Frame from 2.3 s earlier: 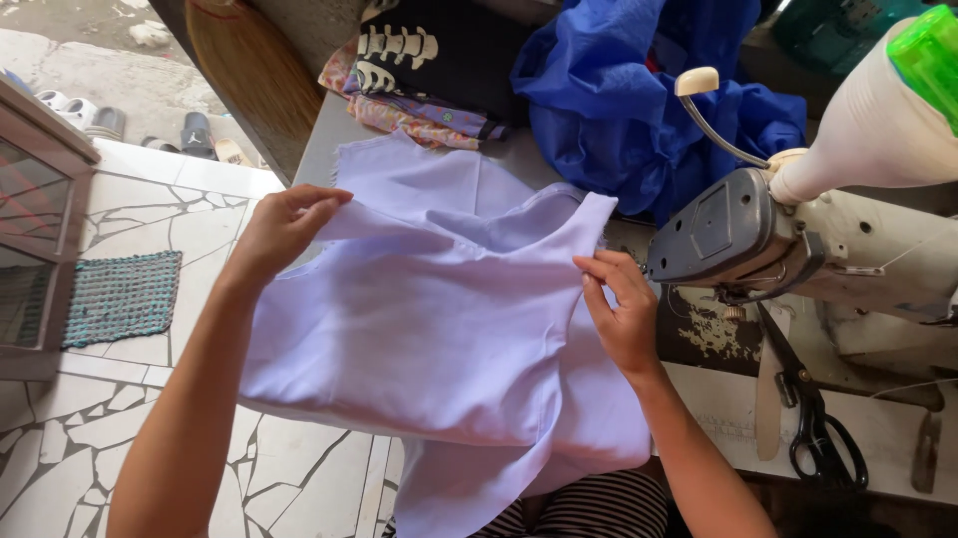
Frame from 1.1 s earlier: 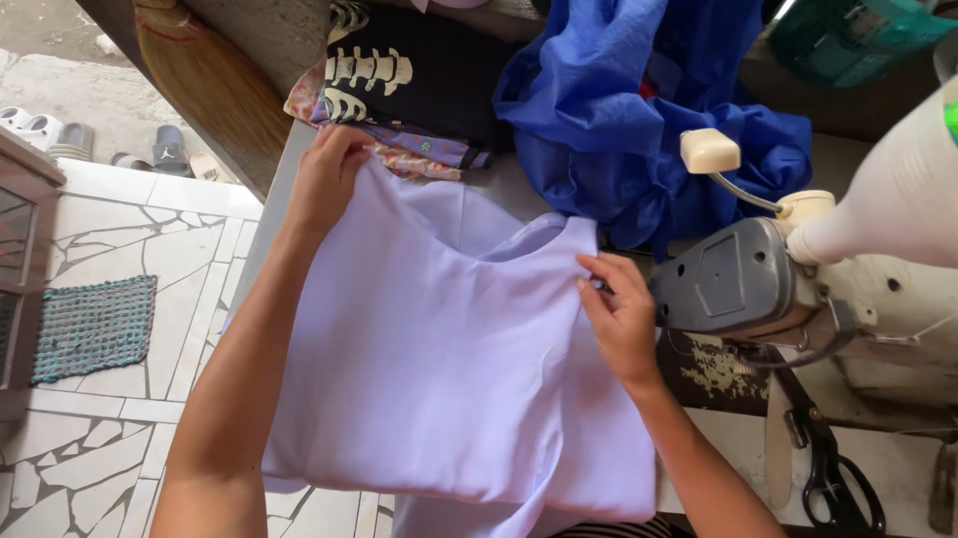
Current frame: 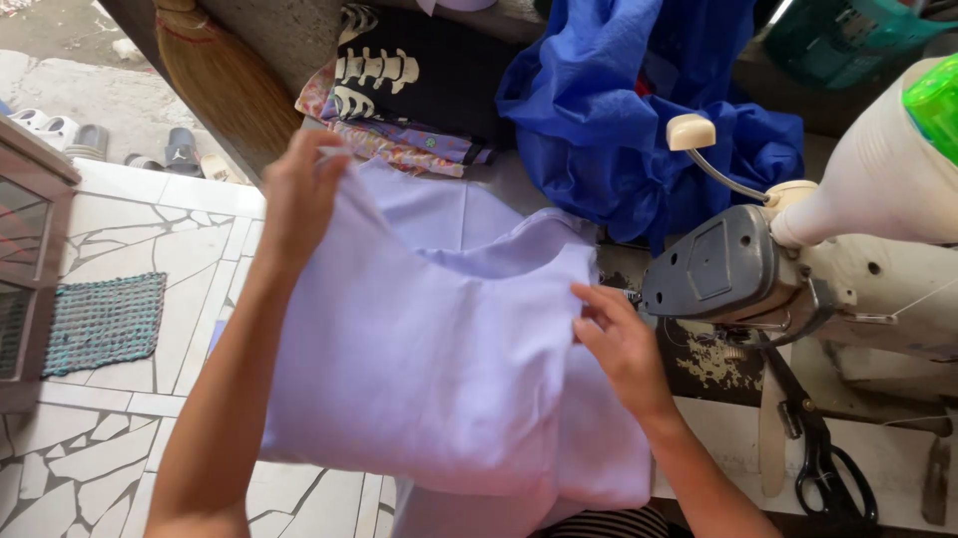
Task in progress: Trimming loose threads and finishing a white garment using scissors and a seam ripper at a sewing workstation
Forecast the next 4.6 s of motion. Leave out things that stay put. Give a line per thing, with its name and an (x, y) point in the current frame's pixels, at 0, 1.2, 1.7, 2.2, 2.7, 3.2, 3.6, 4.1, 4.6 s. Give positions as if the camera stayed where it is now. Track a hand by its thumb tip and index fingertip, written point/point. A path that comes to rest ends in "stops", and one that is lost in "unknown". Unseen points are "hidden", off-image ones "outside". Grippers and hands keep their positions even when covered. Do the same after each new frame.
pale lavender sleeveless garment: (449, 344) (451, 339) (442, 345) (432, 373) (423, 360) (413, 364) stops
left hand: (341, 158)/(336, 150) (360, 169)/(345, 155) (441, 339)/(447, 295) (426, 400)/(437, 348) (420, 400)/(432, 348) (416, 397)/(426, 347) (416, 395)/(427, 347) (411, 399)/(423, 348) (410, 401)/(421, 349)
right hand: (582, 329)/(579, 293) (562, 287)/(561, 257) (561, 309)/(585, 265) (551, 437)/(553, 397) (568, 247)/(564, 234) (526, 300)/(518, 308) (591, 221)/(596, 222) (540, 283)/(542, 252) (590, 244)/(595, 217)

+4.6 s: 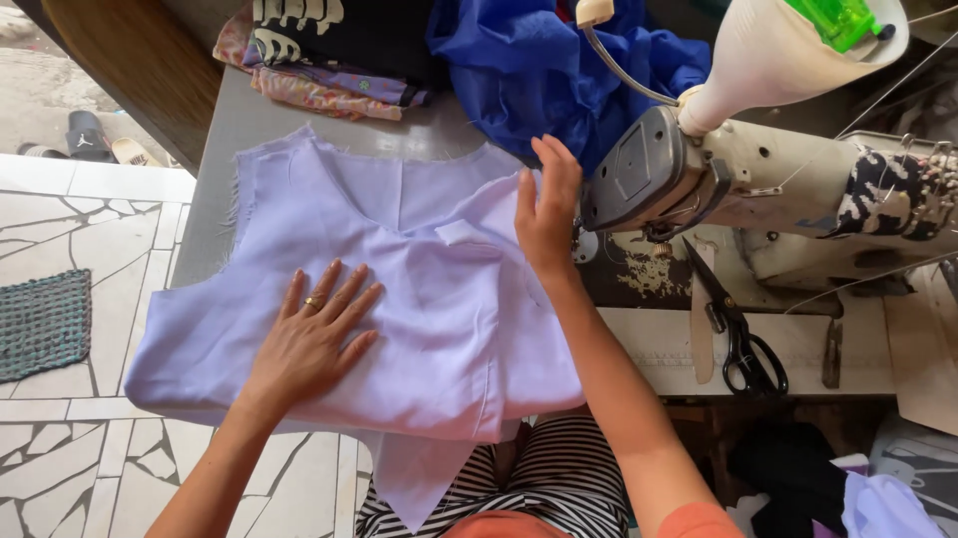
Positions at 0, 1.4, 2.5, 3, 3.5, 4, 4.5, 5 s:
left hand: (375, 338)/(381, 288) (385, 267)/(389, 227) (306, 207)/(303, 171) (371, 253)/(372, 221) (324, 234)/(306, 198) (287, 222)/(231, 185) stops
right hand: (533, 170)/(535, 143) (505, 224)/(520, 195) (459, 288)/(482, 243) (382, 285)/(393, 243) (435, 289)/(461, 240) (437, 288)/(469, 239) (477, 281)/(488, 243) (492, 275)/(504, 235)

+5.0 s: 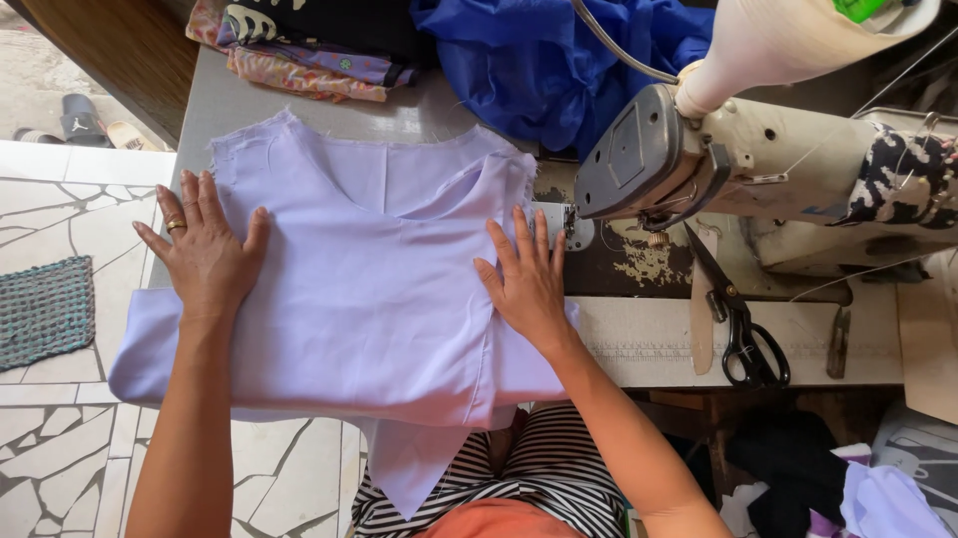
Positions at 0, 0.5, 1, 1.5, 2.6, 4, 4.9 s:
left hand: (260, 214)/(203, 177) (263, 215)/(214, 182) (263, 217)/(213, 184) (260, 219)/(210, 184) (257, 212)/(208, 178) (316, 246)/(313, 215) (316, 260)/(280, 225)

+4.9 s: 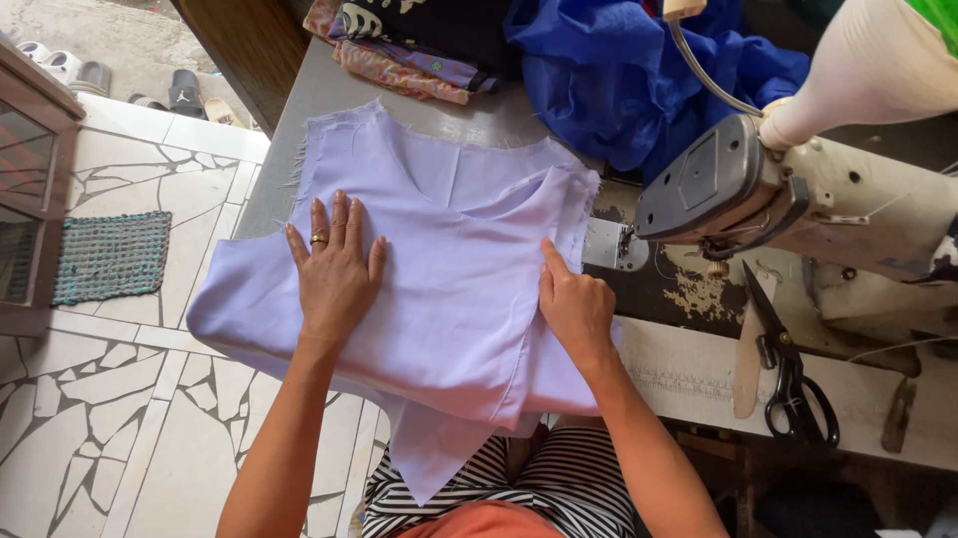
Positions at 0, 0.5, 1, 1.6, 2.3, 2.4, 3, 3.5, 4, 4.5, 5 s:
pale lavender sleeveless garment: (419, 284) (421, 294) (425, 288) (392, 294) (371, 308) (373, 317) (468, 320) (500, 277) (466, 282) (453, 285) (460, 300)
left hand: (384, 240)/(356, 203) (377, 242)/(360, 208) (453, 289)/(431, 239) (5, 291)/(21, 266) (73, 239)/(112, 233) (133, 240)/(169, 240) (502, 369)/(523, 356) (484, 259)/(488, 229) (475, 390)/(500, 384) (493, 420)/(505, 403) (494, 423)/(517, 409)
right hand: (547, 271)/(543, 243) (537, 263)/(558, 247) (452, 294)/(454, 291) (386, 229)/(387, 215) (429, 410)/(424, 407) (465, 486)/(458, 482) (640, 310)/(633, 297) (616, 347)/(644, 275) (769, 360)/(784, 359) (756, 366)/(756, 365) (705, 355)/(709, 352)

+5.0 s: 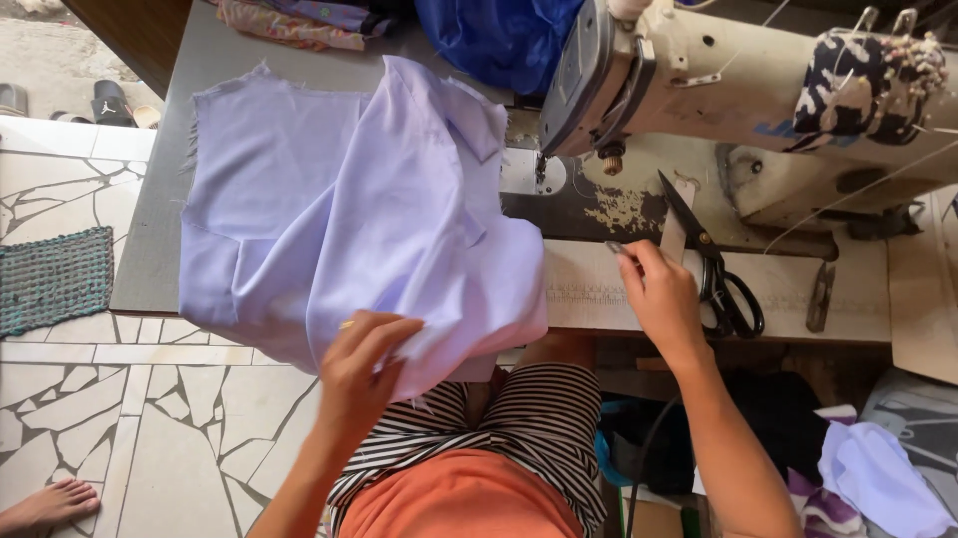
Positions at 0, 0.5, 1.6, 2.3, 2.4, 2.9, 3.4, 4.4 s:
pale lavender sleeveless garment: (359, 232) (337, 247) (384, 242) (364, 227) stops
small metal razor blade: (615, 248) hidden hidden (486, 215) (489, 216) (481, 216) (483, 217) (485, 224)
left hand: (404, 342)/(420, 322) (60, 363)/(75, 305) (486, 221)/(483, 192) (468, 218)/(461, 210) (460, 210)/(459, 214) (466, 211)/(467, 220) (468, 216)/(472, 227) (464, 217)/(467, 231)
right hand: (616, 260)/(620, 257) (362, 192)/(356, 188) (529, 289)/(521, 294) (480, 208)/(484, 225) (482, 209)/(484, 226) (479, 220)/(490, 246) stops

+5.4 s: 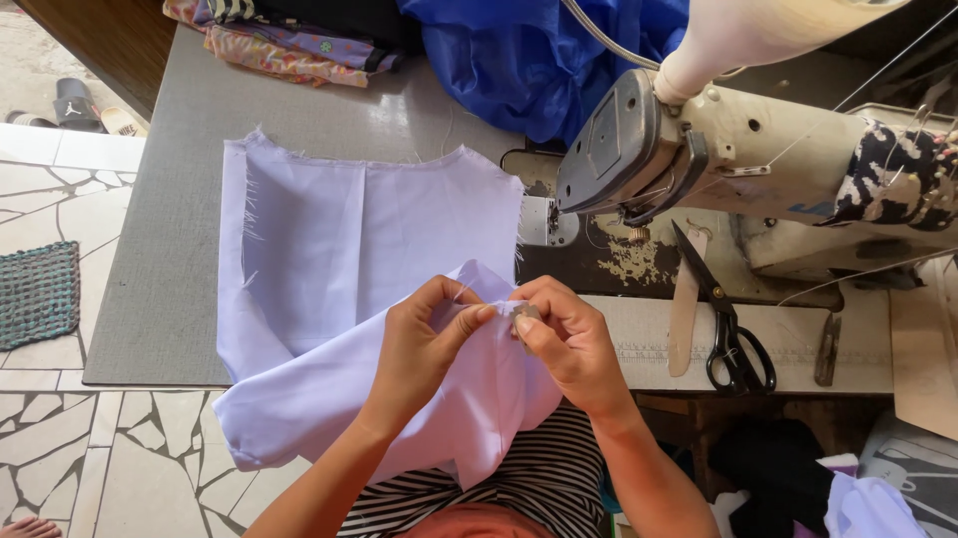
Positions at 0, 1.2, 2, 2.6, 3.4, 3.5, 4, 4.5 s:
small metal razor blade: (524, 317) (508, 318) (502, 321) (501, 321) (502, 321) (503, 324) (511, 328) (503, 337)
left hand: (497, 303)/(484, 308) (480, 313)/(478, 314) (474, 311)/(483, 323) (478, 314)/(483, 326) (477, 315)/(483, 329) (478, 316)/(484, 328) stops
right hand: (516, 318)/(530, 345) (504, 323)/(513, 347) (499, 324)/(510, 348) (498, 325)/(505, 345) (498, 324)/(502, 346) (497, 325)/(502, 346) (504, 331)/(510, 357) (499, 336)/(508, 359)

